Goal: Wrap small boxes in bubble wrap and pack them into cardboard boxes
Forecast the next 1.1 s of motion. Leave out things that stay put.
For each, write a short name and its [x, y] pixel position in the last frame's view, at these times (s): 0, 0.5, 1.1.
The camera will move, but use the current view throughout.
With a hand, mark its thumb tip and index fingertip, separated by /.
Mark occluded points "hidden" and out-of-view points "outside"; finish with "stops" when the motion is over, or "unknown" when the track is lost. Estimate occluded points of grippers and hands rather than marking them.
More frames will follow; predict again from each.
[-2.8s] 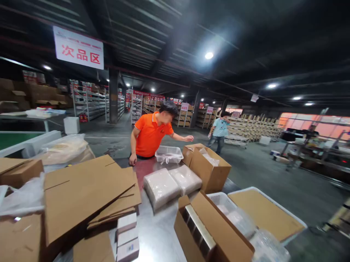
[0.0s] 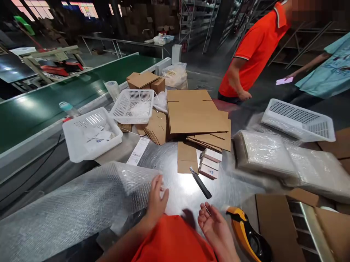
bubble wrap strip from roll: [93, 204] [112, 209] [115, 205]
black utility knife: [201, 183] [201, 182] [220, 195]
left hand: [166, 188]/[163, 176] [187, 199]/[186, 188] [160, 200]/[159, 176]
right hand: [208, 205]/[208, 204] [203, 195]/[201, 194] [204, 189]/[201, 185]

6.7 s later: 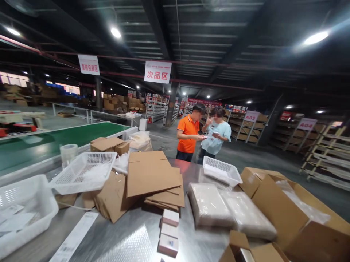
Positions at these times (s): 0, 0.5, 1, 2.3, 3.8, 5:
small white box: [168, 245] [168, 245] [168, 245] [159, 240] outside outside
long white box: hidden hidden hidden hidden outside [161, 249]

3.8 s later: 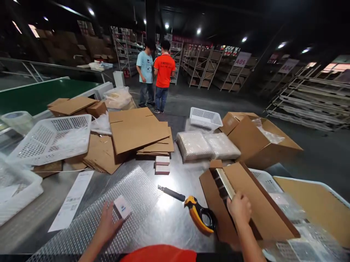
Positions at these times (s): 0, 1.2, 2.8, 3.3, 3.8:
bubble wrap strip from roll: [96, 226] [96, 226] outside outside outside
small white box: [122, 207] [122, 206] [121, 199] [116, 199] hidden
long white box: [226, 183] [159, 182] [134, 202] [126, 194] [131, 191]
left hand: [119, 218]/[110, 202] [128, 219]/[119, 195] [126, 203]/[118, 205] unknown
right hand: [231, 198]/[237, 195] [157, 191]/[159, 185] [131, 195]/[133, 199] [121, 207]/[124, 208] unknown

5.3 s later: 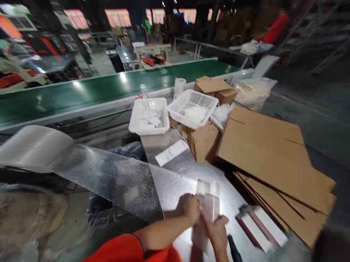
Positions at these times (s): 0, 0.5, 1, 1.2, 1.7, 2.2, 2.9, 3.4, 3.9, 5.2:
bubble wrap strip from roll: [131, 183] [127, 190] [121, 185] [121, 182] [121, 182] [123, 180] [126, 180] [129, 184] [124, 182] [119, 181]
small white box: [203, 192] [200, 194] [196, 197] [191, 198] [185, 195] [201, 211] hidden hidden hidden hidden
long white box: [208, 205] [202, 208] [195, 211] [188, 207] [185, 206] [197, 218] [186, 205] [202, 210] [204, 212] [204, 212]
black utility knife: [234, 250] [234, 250] [234, 250] [234, 250] [234, 250] [234, 250] [234, 250] [234, 250] [252, 260] outside
left hand: [198, 207]/[200, 204] [209, 203]/[207, 202] unknown

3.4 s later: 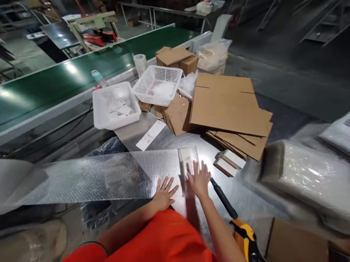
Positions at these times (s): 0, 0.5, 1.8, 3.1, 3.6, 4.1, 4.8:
bubble wrap strip from roll: [112, 177] [109, 176] [104, 177] [79, 182] stops
black utility knife: [223, 198] [227, 187] [219, 221] [222, 205] stops
yellow and black tape dispenser: [246, 240] [246, 240] [246, 240] [246, 240] [246, 240] [246, 240] [252, 254]
left hand: [176, 203]/[179, 186] [168, 171]/[171, 157] [167, 172]/[168, 153] unknown
right hand: [192, 174]/[196, 164] [219, 189]/[219, 187] [218, 224]/[217, 222] [194, 178]/[191, 175] [192, 179]/[189, 176] unknown

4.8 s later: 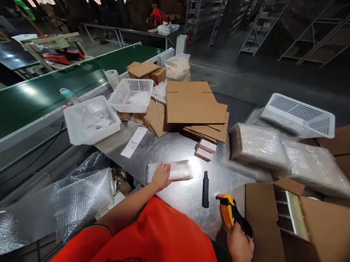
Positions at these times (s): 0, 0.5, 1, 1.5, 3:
cut piece of bubble wrap: [171, 172] [168, 172] [169, 172] [172, 170] [170, 149]
long white box: [173, 172] [169, 171] [171, 171] [174, 170] [170, 150]
yellow and black tape dispenser: [232, 215] [171, 163] [169, 169] [174, 199] hidden
left hand: [170, 181]/[171, 167] [166, 179]/[169, 171] [168, 179]/[166, 157] [165, 183]/[170, 161] [164, 157]/[163, 145]
right hand: [229, 225]/[230, 231] [178, 160]/[177, 167] [176, 166]/[175, 173] [179, 201]/[178, 208] unknown

